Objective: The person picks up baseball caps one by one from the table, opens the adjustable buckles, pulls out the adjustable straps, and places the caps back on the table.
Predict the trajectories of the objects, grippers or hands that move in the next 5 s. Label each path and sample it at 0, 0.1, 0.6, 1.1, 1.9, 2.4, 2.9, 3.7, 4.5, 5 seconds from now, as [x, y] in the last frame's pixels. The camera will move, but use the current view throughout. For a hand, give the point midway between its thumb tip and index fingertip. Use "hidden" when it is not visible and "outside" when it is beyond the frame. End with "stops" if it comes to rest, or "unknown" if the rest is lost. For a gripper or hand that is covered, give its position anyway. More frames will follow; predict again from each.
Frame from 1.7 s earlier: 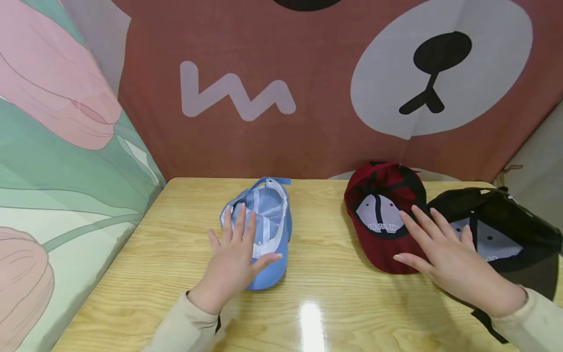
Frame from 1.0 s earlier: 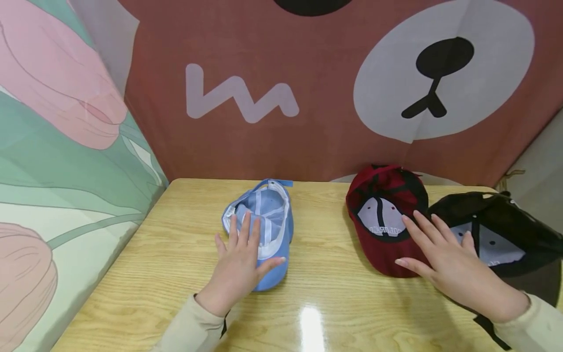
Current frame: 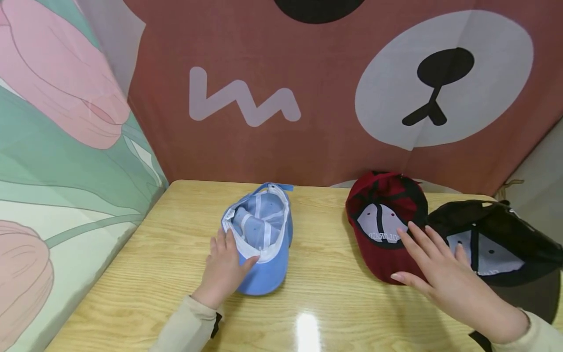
light blue baseball cap: [261, 237] [261, 237] [261, 238] [264, 240] [284, 227] [297, 229] [304, 228] [314, 234] stops
left hand: [244, 244] [240, 245] [231, 248] [239, 254] [257, 249] [269, 256] [277, 257] [270, 245] [278, 249] [273, 243]
right hand: [397, 253] [396, 254] [394, 260] [386, 263] [368, 259] [355, 253] [349, 257] [372, 253] [376, 249] [372, 249]

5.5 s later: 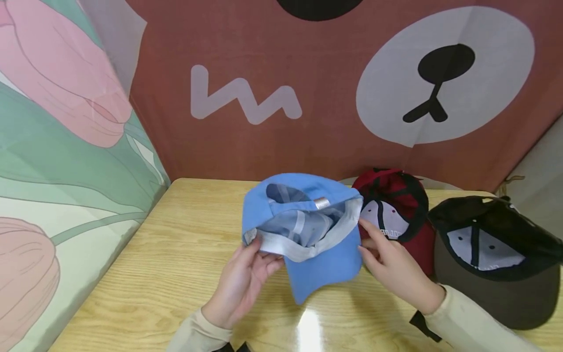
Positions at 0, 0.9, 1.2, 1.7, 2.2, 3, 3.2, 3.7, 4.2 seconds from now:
light blue baseball cap: [304, 229] [304, 228] [308, 225] [322, 227] [323, 229] [322, 246] [321, 246] [318, 251] [319, 251]
left hand: [268, 231] [270, 228] [279, 233] [283, 250] [275, 208] [322, 191] [320, 194] [316, 204] [313, 202]
right hand: [361, 235] [335, 192] [339, 186] [349, 173] [347, 174] [333, 183] [328, 187] [320, 193] [322, 193]

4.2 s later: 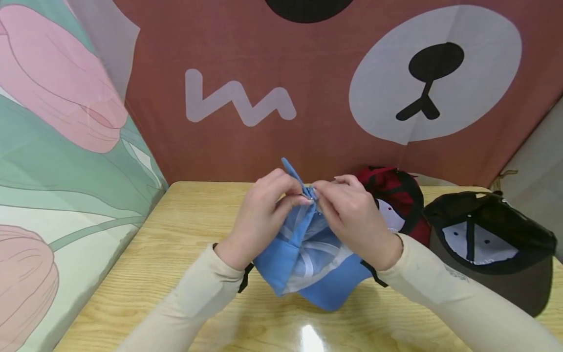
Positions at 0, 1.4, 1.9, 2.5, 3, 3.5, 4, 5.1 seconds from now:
light blue baseball cap: [312, 249] [304, 240] [303, 240] [307, 230] [309, 229] [311, 233] stops
left hand: [306, 202] [299, 182] [300, 182] [300, 174] [304, 176] stops
right hand: [315, 192] [311, 182] [311, 185] [313, 174] [319, 172] stops

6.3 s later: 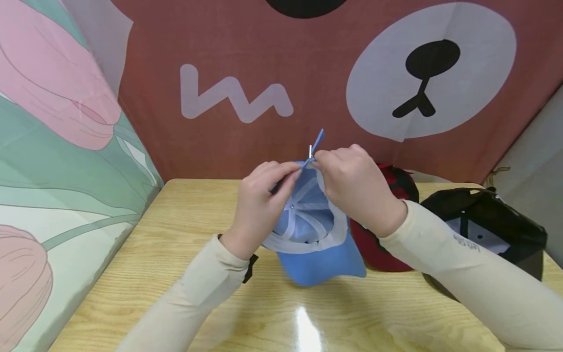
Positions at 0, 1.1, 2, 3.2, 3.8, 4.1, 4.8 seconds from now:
light blue baseball cap: [312, 225] [314, 227] [306, 219] [321, 226] [319, 233] [319, 238] [322, 233]
left hand: [302, 171] [302, 173] [301, 168] [301, 178] [309, 177] [307, 182] [304, 184]
right hand: [319, 164] [326, 161] [322, 166] [331, 177] [338, 180] [338, 184] [341, 179]

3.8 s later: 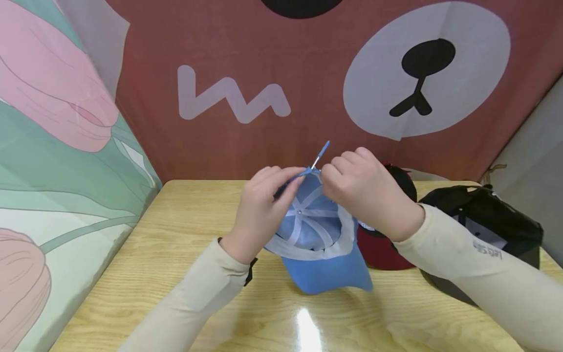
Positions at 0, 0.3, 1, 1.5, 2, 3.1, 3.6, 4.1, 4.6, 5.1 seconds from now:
light blue baseball cap: [317, 232] [317, 237] [321, 232] [322, 229] [321, 212] [318, 209] [315, 210] [308, 216] [293, 210] [288, 207]
left hand: [306, 177] [305, 182] [301, 183] [299, 185] [300, 208] [276, 199] [269, 205] [266, 204] [254, 200] [246, 196]
right hand: [335, 179] [335, 183] [338, 178] [341, 176] [345, 169] [346, 166] [347, 165] [340, 179] [338, 199] [352, 210]

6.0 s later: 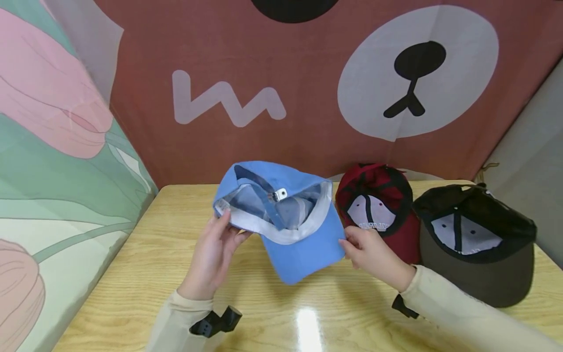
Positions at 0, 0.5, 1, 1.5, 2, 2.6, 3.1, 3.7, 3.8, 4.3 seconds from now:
light blue baseball cap: [285, 217] [281, 229] [277, 236] [270, 241] stops
dark red baseball cap: [378, 214] [378, 214] [378, 214] [378, 214] [378, 214] [378, 214] [378, 215] [371, 217] [366, 218] [357, 221]
left hand: [235, 201] [212, 204] [220, 205] [222, 207] [228, 210] [234, 212] [262, 218] stops
right hand: [344, 247] [332, 253] [319, 256] [306, 256] [345, 253] [362, 257] [366, 264] [358, 264] [355, 266] [369, 234]

